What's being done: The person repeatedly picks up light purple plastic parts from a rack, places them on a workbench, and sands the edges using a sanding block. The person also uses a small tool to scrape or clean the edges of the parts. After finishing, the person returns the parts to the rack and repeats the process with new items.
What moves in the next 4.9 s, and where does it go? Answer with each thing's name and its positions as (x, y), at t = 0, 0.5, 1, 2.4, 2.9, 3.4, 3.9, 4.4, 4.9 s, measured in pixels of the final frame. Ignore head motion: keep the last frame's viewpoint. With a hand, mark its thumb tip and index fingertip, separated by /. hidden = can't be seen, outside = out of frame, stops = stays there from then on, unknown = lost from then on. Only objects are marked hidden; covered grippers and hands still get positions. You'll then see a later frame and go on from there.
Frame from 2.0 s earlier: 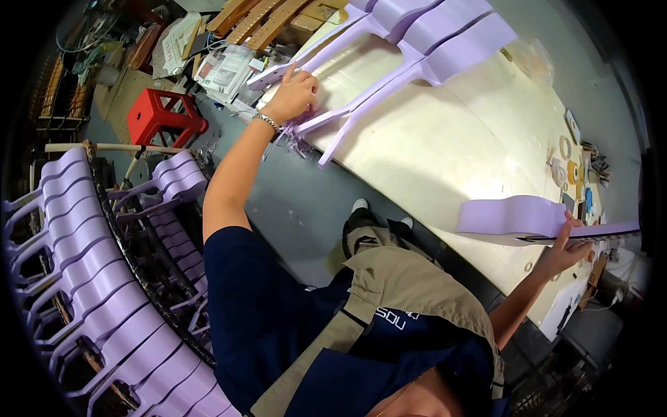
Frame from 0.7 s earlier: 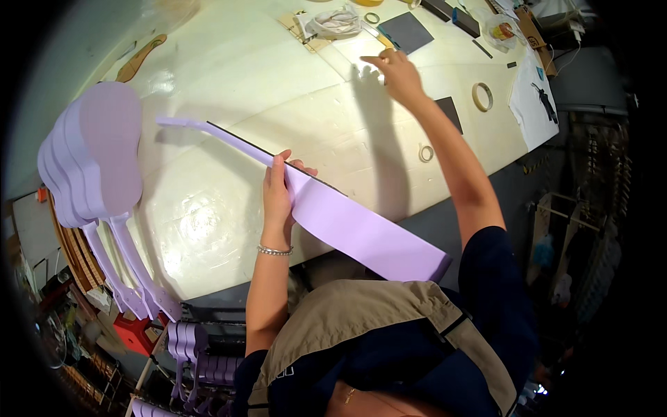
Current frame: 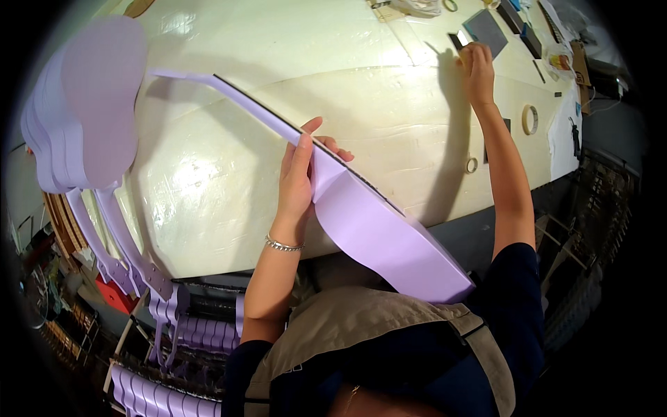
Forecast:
scraper blade with yellow handle: (462, 44) (422, 42) (378, 150) (396, 136) (398, 147) (399, 157) (400, 166) (415, 118) (302, 62)
left hand: (296, 133)/(321, 122) (292, 126)/(319, 117) (303, 117)/(318, 116) (313, 121)/(315, 128) (313, 121)/(315, 128) (314, 120)/(315, 128) (315, 120)/(317, 127) (349, 165)/(313, 121) (352, 165)/(319, 126)
right hand: (461, 51)/(462, 52) (407, 52)/(425, 39) (374, 167)/(366, 151) (382, 168)/(371, 158) (384, 167)/(372, 160) (384, 166)/(376, 159) (389, 190)/(386, 179) (410, 101)/(401, 91) (310, 52)/(291, 52)

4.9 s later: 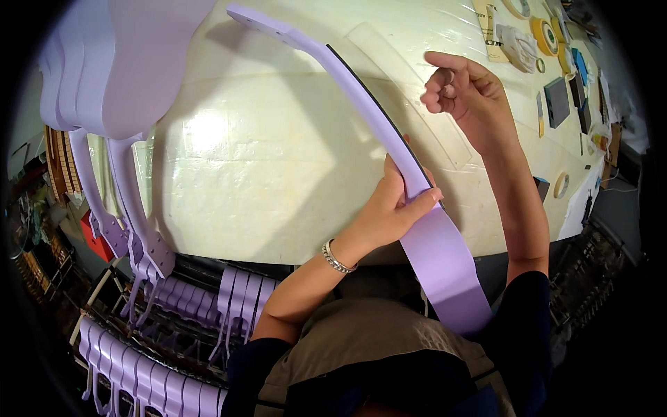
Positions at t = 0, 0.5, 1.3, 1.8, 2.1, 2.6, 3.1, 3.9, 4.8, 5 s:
light purple ukulele with dark fingerboard: (429, 231) (430, 230) (424, 231) (421, 232) (422, 233) (421, 234) (411, 233) (414, 234) (423, 232) (425, 229)
scraper blade with yellow handle: (446, 83) (373, 23) (445, 116) (471, 187) (475, 197) (483, 201) (502, 125) stops
dark sanding block with blue end: (541, 189) (541, 189) (541, 189) (541, 189) (541, 189) (541, 189) (532, 195) (477, 207) (451, 157) (445, 160)
left hand: (434, 196)/(404, 140) (431, 194)/(408, 141) (406, 168)/(408, 139) (372, 163)/(401, 136) (375, 158)/(405, 137) (381, 159)/(400, 134) (416, 189)/(390, 133) (394, 153)/(392, 134) (394, 154)/(416, 148) (397, 157)/(420, 153)
right hand: (455, 76)/(427, 61) (349, 43)/(341, 39) (419, 124)/(417, 121) (448, 186)/(444, 180) (453, 196)/(450, 191) (461, 195)/(462, 191) (522, 186)/(551, 181) (469, 214)/(466, 175) (436, 150)/(434, 113) (434, 144)/(430, 109)

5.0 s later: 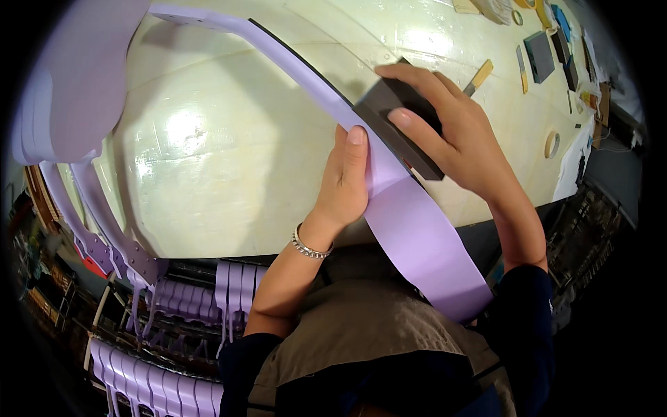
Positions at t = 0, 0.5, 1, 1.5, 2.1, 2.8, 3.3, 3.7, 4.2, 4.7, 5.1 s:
light purple ukulele with dark fingerboard: (398, 206) (401, 204) (401, 206) (398, 201) (522, 33) (333, 63) (346, 94) (347, 97) (324, 86) (354, 106) (358, 102)
dark sanding block with blue end: (403, 123) (312, 38) (374, 91) outside (607, 141) (449, 226) (446, 226) (442, 199) (436, 159) (425, 130) (420, 124)
left hand: (355, 127)/(386, 121) (363, 134)/(365, 109) (361, 131)/(366, 107) (374, 132)/(368, 109) (567, 158)/(597, 150) (409, 155)/(445, 121) (411, 11)/outside (430, 12)/outside outside (451, 15)/outside (456, 3)/outside
right hand: (394, 107)/(387, 68) (305, 19)/(313, 1) (371, 73)/(365, 43) outside (631, 188)/(621, 136) (437, 219)/(447, 187) (425, 223)/(439, 192) (419, 200)/(433, 165) (410, 145)/(423, 102) (399, 112)/(413, 64) (401, 115)/(413, 71)

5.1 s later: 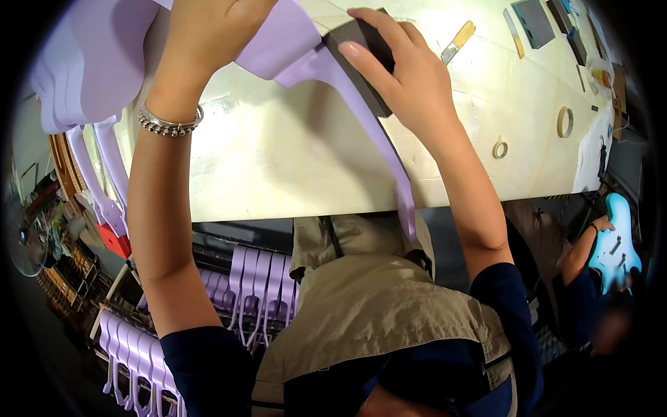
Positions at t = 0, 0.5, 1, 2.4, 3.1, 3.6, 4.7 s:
light purple ukulele with dark fingerboard: (283, 44) (285, 52) (292, 51) (297, 50) (307, 53) (306, 51) (287, 49)
scraper blade with yellow handle: (457, 43) (457, 43) (457, 43) (444, 32) (382, 32) (384, 41) (432, 153)
dark sanding block with blue end: (365, 63) (372, 78) (388, 104) (473, 126) stops
left hand: outside outside outside (335, 54)/(332, 55) (400, 160)/(394, 137) (400, 160)/(395, 139) (413, 188)/(386, 135)
right hand: (350, 60)/(365, 26) (364, 75)/(372, 42) (385, 115)/(388, 79) (426, 37)/(424, 32) (353, 49)/(346, 38) (363, 54)/(356, 48) (418, 154)/(411, 146)

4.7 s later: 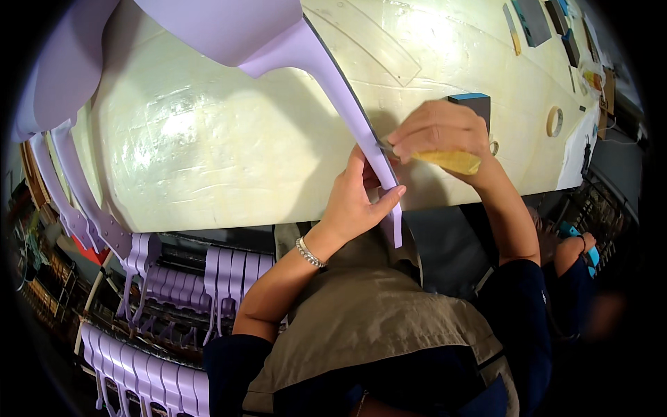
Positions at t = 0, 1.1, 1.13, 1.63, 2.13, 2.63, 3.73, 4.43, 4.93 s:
light purple ukulele with dark fingerboard: (261, 31) (241, 34) (240, 32) (302, 13) (193, 191) (201, 264) (202, 273) (198, 266) (198, 266)
scraper blade with yellow handle: (429, 157) (443, 197) (448, 188) (472, 55) stops
left hand: (399, 191)/(370, 132) (394, 192)/(365, 122) (395, 192)/(365, 122) (364, 77)/(343, 52) (244, 308)/(226, 285) (215, 274)/(204, 275) (197, 290)/(199, 293) (147, 294)/(154, 300) (148, 277)/(147, 276)
right hand: (411, 157)/(404, 147) (427, 188)/(425, 182) (430, 184)/(429, 178) (376, 201)/(392, 151) (344, 271)/(310, 245) (208, 304)/(211, 293) (178, 252)/(185, 237) (191, 255)/(198, 244) (198, 262)/(203, 254)

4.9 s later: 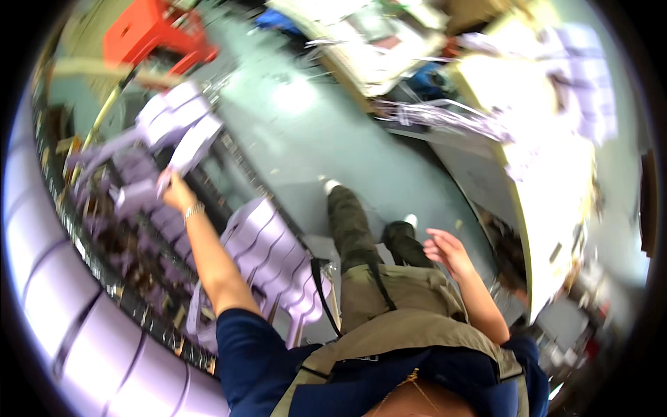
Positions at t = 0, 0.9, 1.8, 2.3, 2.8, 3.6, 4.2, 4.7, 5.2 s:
light purple ukulele with taped fingerboard: (188, 154) (481, 262) (516, 209) (530, 203) (536, 223) (516, 217) (502, 237) (496, 242) (497, 227)
left hand: (173, 171)/(171, 169) (542, 355)/(537, 343) (586, 266)/(586, 239) (597, 270)/(595, 239) (591, 314)/(603, 285) (577, 298)/(573, 262) (508, 237)/(513, 229) (500, 244)/(501, 230) (565, 258)/(559, 233)
right hand: (437, 236)/(429, 232) (514, 288)/(506, 270) (547, 271)/(542, 249) (560, 263)/(552, 240) (549, 255)/(548, 238) (540, 261)/(545, 240) (559, 306)/(581, 266) (566, 289)/(569, 266) (546, 260)/(554, 227)

